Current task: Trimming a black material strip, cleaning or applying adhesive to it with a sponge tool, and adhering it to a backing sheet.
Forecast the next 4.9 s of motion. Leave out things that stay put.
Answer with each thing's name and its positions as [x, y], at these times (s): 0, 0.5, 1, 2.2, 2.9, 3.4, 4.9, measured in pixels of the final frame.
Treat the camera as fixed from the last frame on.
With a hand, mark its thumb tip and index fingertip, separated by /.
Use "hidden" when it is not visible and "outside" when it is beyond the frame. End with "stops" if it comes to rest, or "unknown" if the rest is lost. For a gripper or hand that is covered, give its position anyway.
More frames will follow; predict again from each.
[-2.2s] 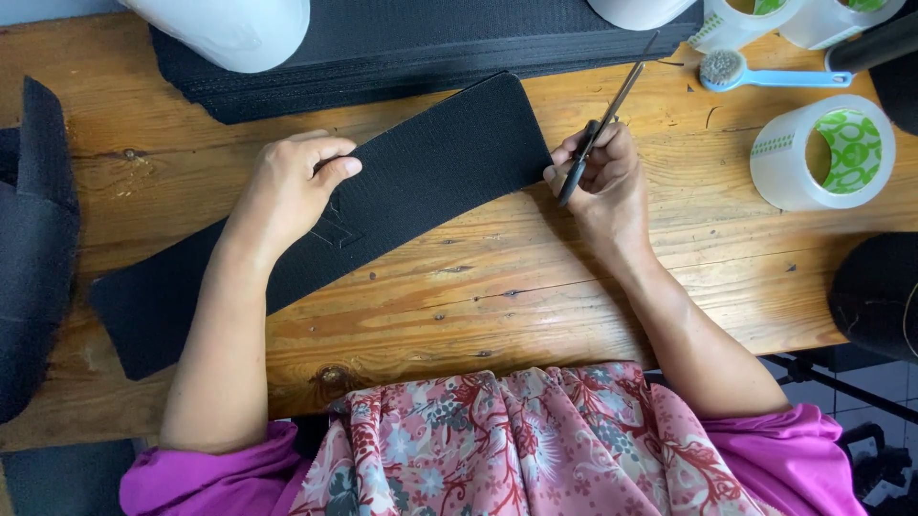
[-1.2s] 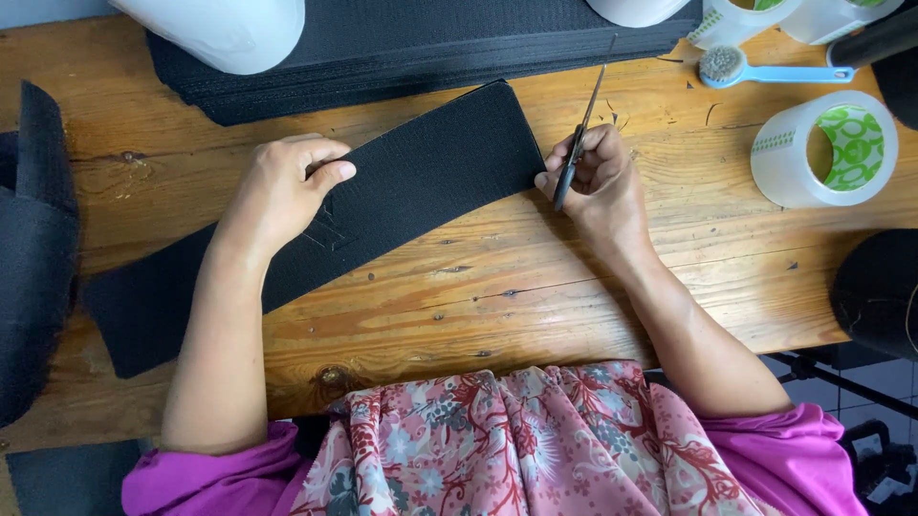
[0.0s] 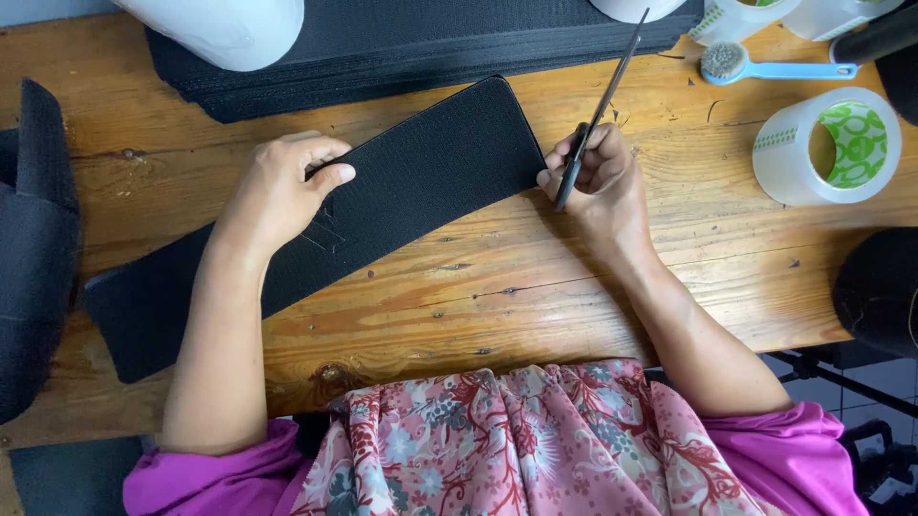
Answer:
black strip with logo: [324, 225] [326, 227] [326, 226] [302, 240] [299, 240] [302, 240] [310, 222]
black-handled scissors: [592, 123] [597, 123] [596, 123] [583, 130] [606, 115] [594, 123] [573, 130]
left hand: [352, 166]/[355, 149] [350, 166]/[355, 151] [353, 164]/[354, 153] [512, 143]/[482, 114] [512, 130]/[476, 110] [516, 134]/[484, 111] [522, 148]/[500, 142]
right hand: [539, 170]/[566, 148] [543, 170]/[571, 147] [541, 168]/[569, 146] [533, 181]/[570, 161] [550, 168]/[574, 150] [543, 181]/[580, 160] [540, 178]/[567, 155]

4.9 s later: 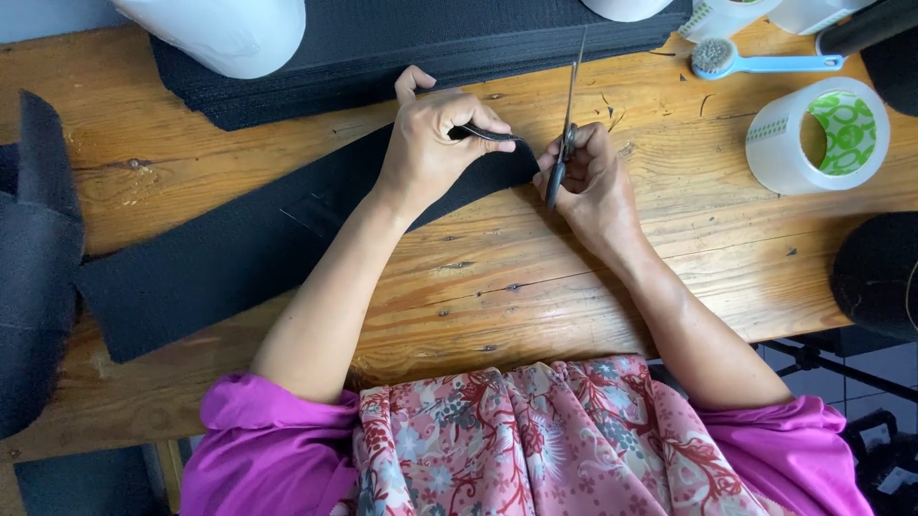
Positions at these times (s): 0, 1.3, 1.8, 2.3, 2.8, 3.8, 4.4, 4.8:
black strip with logo: [313, 224] [300, 234] stops
left hand: [518, 145]/[496, 139] [489, 102]/[502, 102] [489, 98]/[501, 98] [487, 101]/[495, 100] [487, 98]/[498, 96] [489, 98]/[499, 100] [489, 95]/[500, 93] [506, 141]/[503, 117]

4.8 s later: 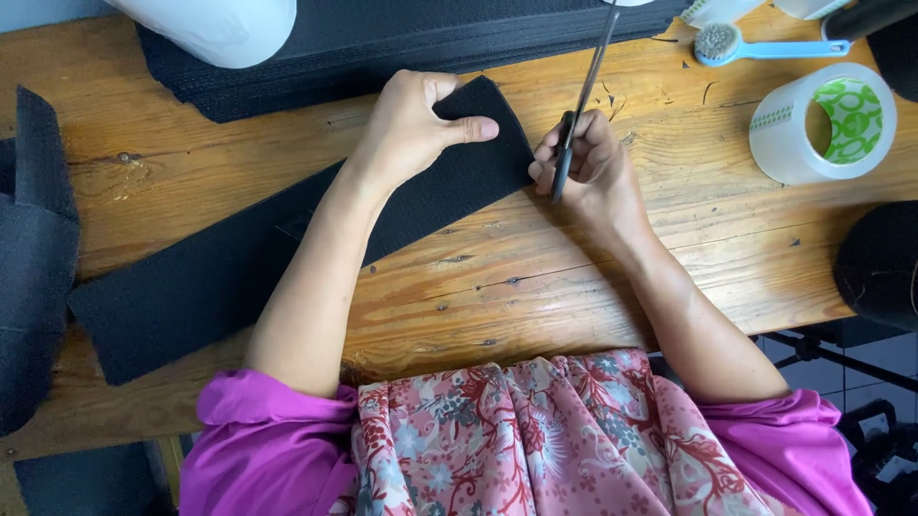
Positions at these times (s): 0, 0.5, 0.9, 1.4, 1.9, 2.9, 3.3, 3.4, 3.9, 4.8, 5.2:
black strip with logo: [296, 232] [291, 229] [281, 232] [274, 239] [277, 241] stops
black-handled scissors: [581, 107] [595, 103] [601, 137] [550, 194] [539, 190] [536, 183] [538, 183] [537, 183] [538, 183] [540, 186] [542, 192]
left hand: [505, 132]/[501, 108] [497, 121]/[483, 107] [495, 108]/[449, 111] [490, 105]/[484, 80] [487, 101]/[481, 78] [487, 98]/[481, 74] [487, 96]/[474, 85] [486, 96]/[475, 83] [487, 98]/[480, 80] [489, 103]/[482, 84] [490, 107]/[469, 107]
right hand: [531, 164]/[566, 141] [541, 157]/[569, 138] [566, 194]/[566, 184] [531, 240]/[526, 237] [518, 238]/[514, 236] [518, 227]/[511, 230] [519, 224]/[512, 230] [519, 224]/[513, 231] [514, 224]/[517, 237] [513, 228]/[530, 245] [521, 233]/[529, 253]

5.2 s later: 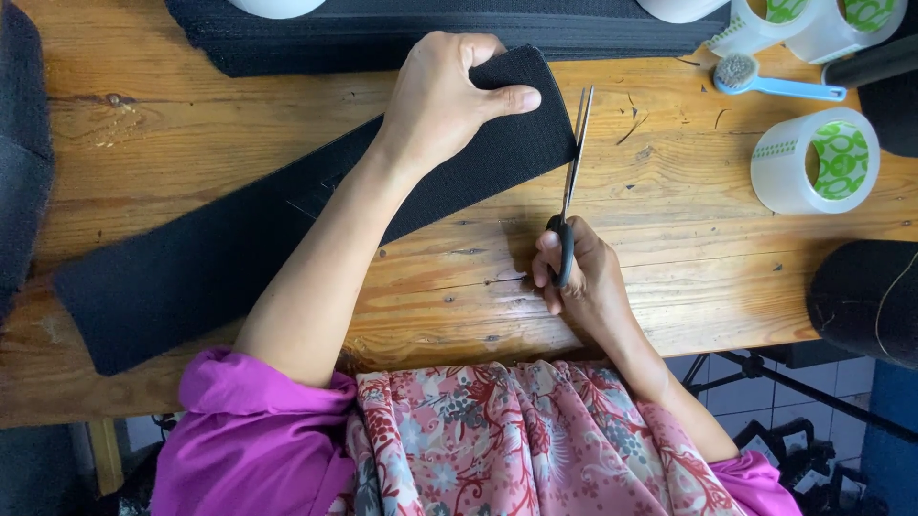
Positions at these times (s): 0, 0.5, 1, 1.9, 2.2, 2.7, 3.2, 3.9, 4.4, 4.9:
black strip with logo: [304, 212] [305, 212] [301, 210] [301, 207] [300, 215] [302, 218] [298, 226] [305, 222] [314, 220] [343, 214]
black-handled scissors: [568, 193] [566, 198] [563, 201] [613, 178] [619, 169] [579, 201] [595, 166] [612, 117] [626, 168] [626, 168]
left hand: [540, 100]/[520, 97] [545, 106]/[525, 101] [540, 104]/[500, 106] [542, 118]/[535, 90] [541, 133]/[527, 82] [539, 146]/[534, 128] [535, 158]/[521, 146] [541, 152]/[510, 92] [556, 156]/[550, 113] [567, 133]/[558, 86]
right hand: [543, 231]/[547, 253] [544, 237]/[544, 259] [552, 237]/[534, 255] [593, 221]/[583, 232] [595, 219]/[604, 224] [580, 254]/[577, 252] [582, 211]/[584, 224] [626, 151]/[652, 131] [659, 123]/[668, 126] [568, 146]/[568, 157]

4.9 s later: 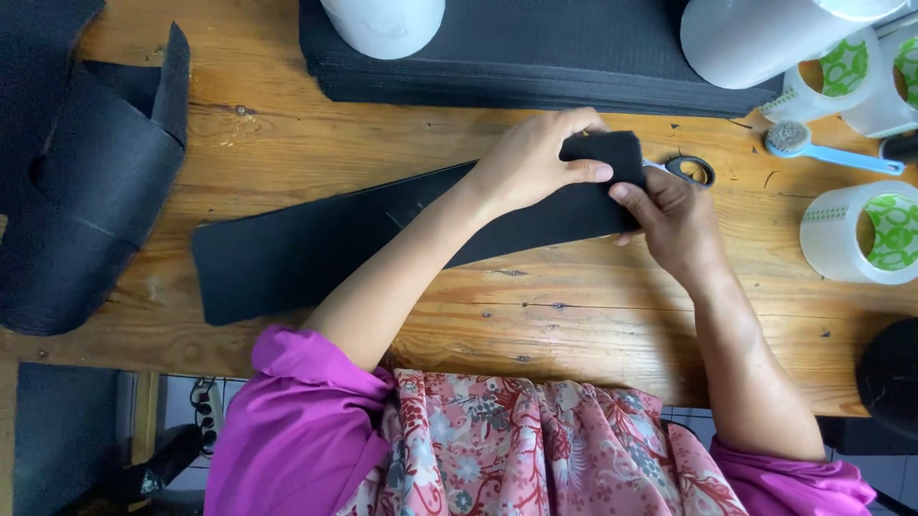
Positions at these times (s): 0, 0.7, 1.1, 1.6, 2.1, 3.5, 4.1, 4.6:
black strip with logo: [404, 222] [581, 170] [586, 171] [589, 164] [597, 152] [586, 155] [583, 141] [559, 141]
left hand: [613, 172]/[609, 132] [368, 195]/[382, 150] [366, 175]/[380, 138] [364, 179]/[385, 121] [360, 139]/[374, 118] [308, 90]/[311, 84] [444, 163]/[448, 173] [571, 229]/[597, 228]
right hand: [614, 186]/[613, 196] [785, 154]/[786, 178] [784, 161]/[781, 181] [792, 154]/[790, 177] [794, 152]/[789, 174] [788, 156]/[783, 176] [791, 153]/[782, 178] [755, 153]/[748, 178]

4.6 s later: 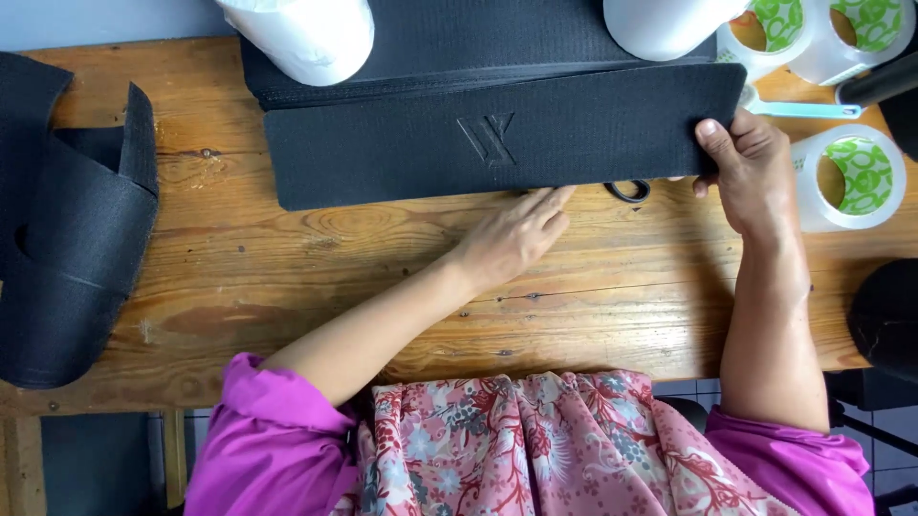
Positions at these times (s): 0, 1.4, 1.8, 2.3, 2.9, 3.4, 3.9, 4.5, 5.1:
black strip with logo: [505, 138] [492, 160] [486, 181] [453, 211] [443, 196] [436, 197] [436, 197] [437, 199] [428, 193]
black-handled scissors: [625, 188] [625, 188] [625, 188] [625, 188] [625, 188] [625, 188] [586, 154] [708, 150] [694, 187]
left hand: [538, 220]/[562, 216] [523, 285]/[524, 287] [540, 275]/[564, 281] [493, 276]/[497, 174] [470, 248]/[479, 171] [463, 252]/[475, 192] [463, 251]/[473, 192] [463, 250]/[475, 190] [452, 239]/[467, 181]
right hand: [699, 120]/[699, 146] [679, 150]/[669, 160] [668, 207]/[670, 220] [623, 199]/[621, 205] [634, 191]/[638, 211] [687, 138]/[690, 121] [650, 194]/[633, 140] [732, 178]/[750, 134] [740, 173]/[751, 147]

